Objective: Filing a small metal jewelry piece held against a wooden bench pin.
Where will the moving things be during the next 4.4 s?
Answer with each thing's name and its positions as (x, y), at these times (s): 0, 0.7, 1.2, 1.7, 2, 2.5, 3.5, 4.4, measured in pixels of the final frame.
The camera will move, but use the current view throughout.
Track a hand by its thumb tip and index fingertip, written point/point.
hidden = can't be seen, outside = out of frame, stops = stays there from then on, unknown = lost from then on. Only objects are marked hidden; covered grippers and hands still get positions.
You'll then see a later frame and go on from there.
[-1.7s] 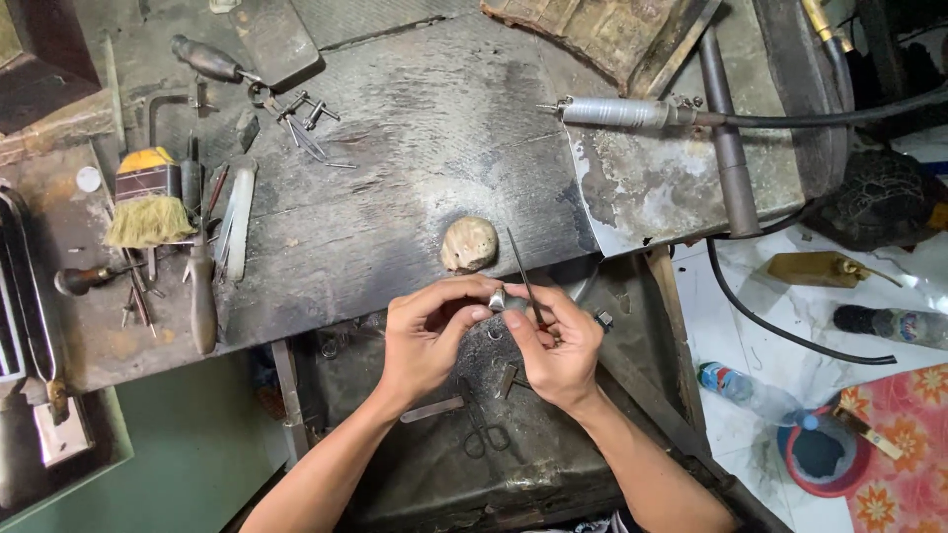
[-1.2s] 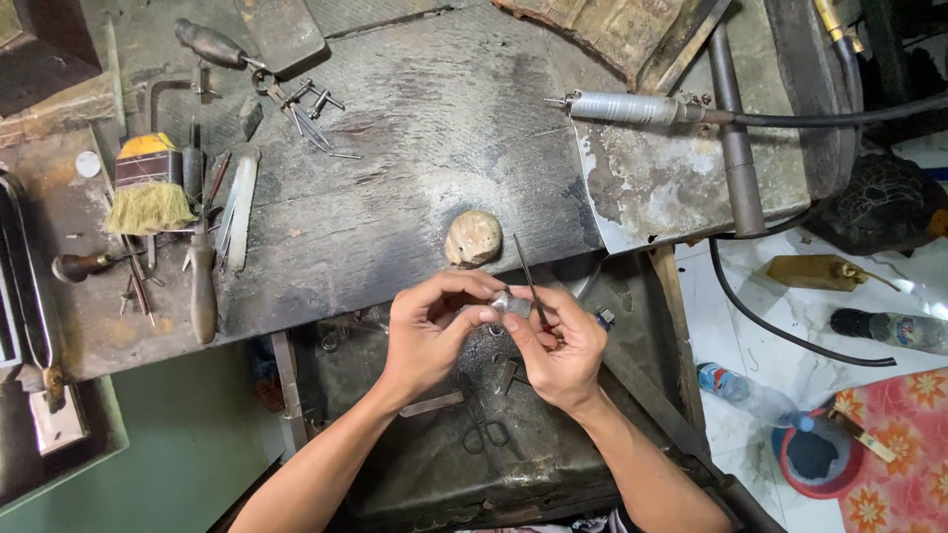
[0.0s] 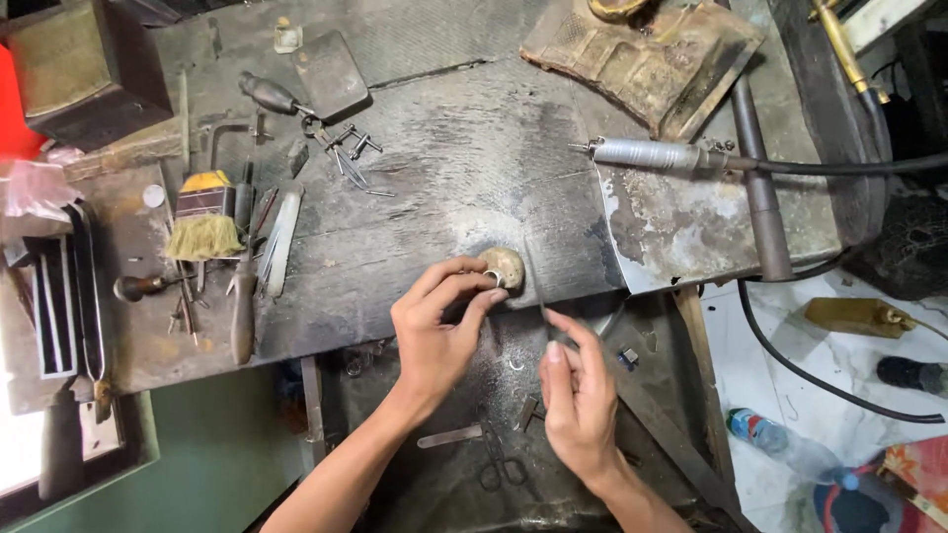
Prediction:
slim metal hand file: (539, 293) (509, 307) (512, 285) (496, 239) (508, 297) (503, 252) (508, 282) (511, 311)
left hand: (498, 295)/(494, 282) (499, 284)/(498, 266) (498, 281)/(495, 265) (507, 280)/(497, 256) (508, 282)/(497, 257) (499, 275)/(496, 261) (505, 285)/(496, 260) (505, 286)/(498, 262)
right hand: (550, 354)/(548, 315) (514, 383)/(512, 342) (506, 349)/(506, 314) (511, 301)/(491, 282) (507, 354)/(494, 334) (505, 325)/(497, 297) (520, 346)/(503, 329) (517, 372)/(505, 354)

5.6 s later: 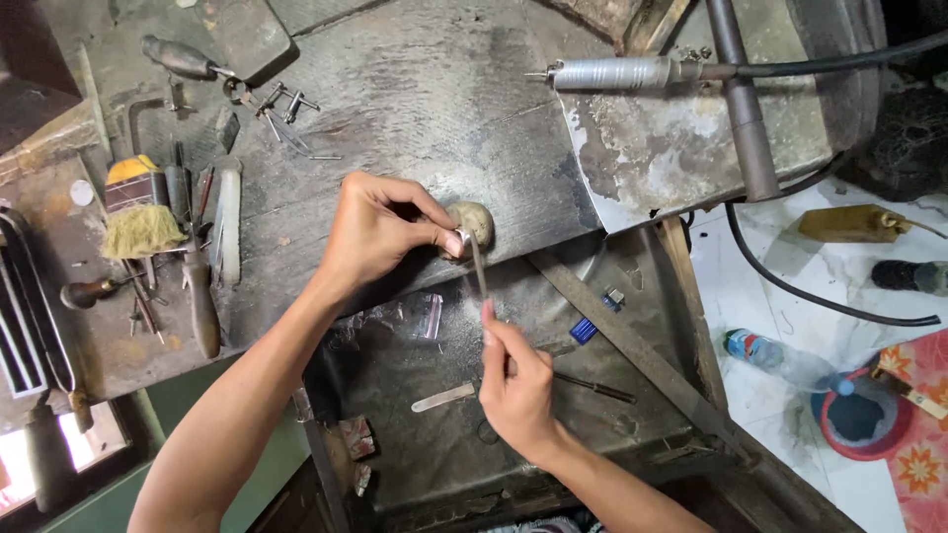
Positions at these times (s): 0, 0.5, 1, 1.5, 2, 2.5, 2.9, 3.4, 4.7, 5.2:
slim metal hand file: (480, 272) (475, 246) (463, 223) (490, 279) (486, 274) (485, 271) (477, 244) (447, 203) (475, 227) (484, 269)
right hand: (488, 335)/(473, 315) (494, 306)/(474, 294) (485, 303)/(460, 270) (498, 339)/(495, 299) (488, 343)/(481, 311) (490, 343)/(481, 312) (484, 312)/(469, 293) (486, 278)/(461, 253) (495, 296)/(475, 274) (490, 337)/(484, 319)

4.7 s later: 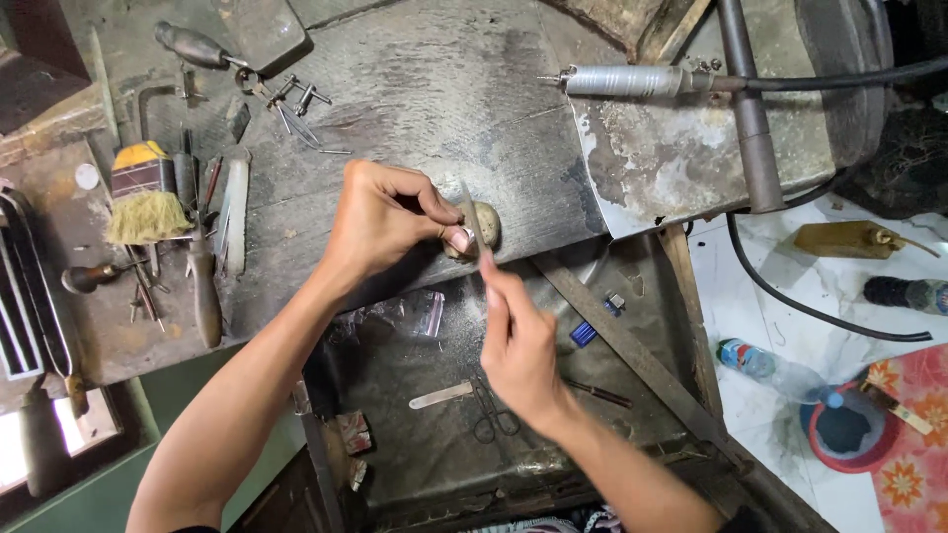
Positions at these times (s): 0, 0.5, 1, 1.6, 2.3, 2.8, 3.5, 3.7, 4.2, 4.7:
slim metal hand file: (474, 224) (482, 266) (469, 231) (480, 249) (453, 203) (481, 242) (459, 206) (477, 273) (476, 243) (465, 212)
left hand: (471, 246)/(453, 226) (460, 233)/(445, 221) (467, 240)/(450, 225) (468, 240)/(450, 224) (471, 236)/(447, 227) (473, 229)/(451, 228) (475, 227)/(448, 228) (474, 225)/(448, 226) (476, 220)/(452, 226) (481, 229)/(451, 230)
right hand: (492, 292)/(473, 271) (486, 333)/(481, 316) (483, 294)/(464, 274) (489, 312)/(471, 299) (483, 273)/(459, 251) (498, 311)/(478, 297) (486, 278)/(467, 257) (480, 338)/(469, 310) (487, 316)/(476, 287) (487, 296)/(470, 250)

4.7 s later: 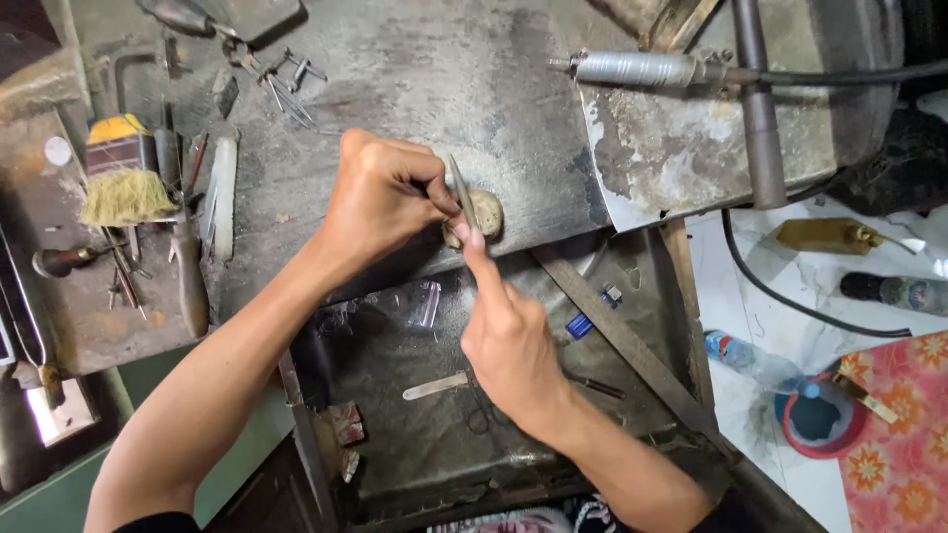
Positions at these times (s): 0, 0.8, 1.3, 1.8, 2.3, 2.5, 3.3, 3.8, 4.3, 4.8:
slim metal hand file: (464, 197) (485, 250) (465, 207) (459, 180) (462, 182) (480, 252) (482, 253) (480, 238) (475, 210) (460, 192)
left hand: (478, 215)/(449, 216) (470, 215)/(445, 212) (476, 219)/(449, 216) (475, 214)/(439, 217) (474, 216)/(441, 216) (469, 214)/(441, 216) (475, 203)/(438, 198) (480, 196)/(424, 194) (490, 215)/(418, 197) (490, 211)/(417, 193)
right hand: (484, 283)/(468, 237) (497, 324)/(482, 300) (491, 278)/(472, 257) (490, 249)/(466, 229) (488, 248)/(465, 232) (477, 322)/(468, 303) (489, 327)/(476, 289) (486, 308)/(467, 285) (495, 279)/(478, 239) (495, 245)/(463, 230)

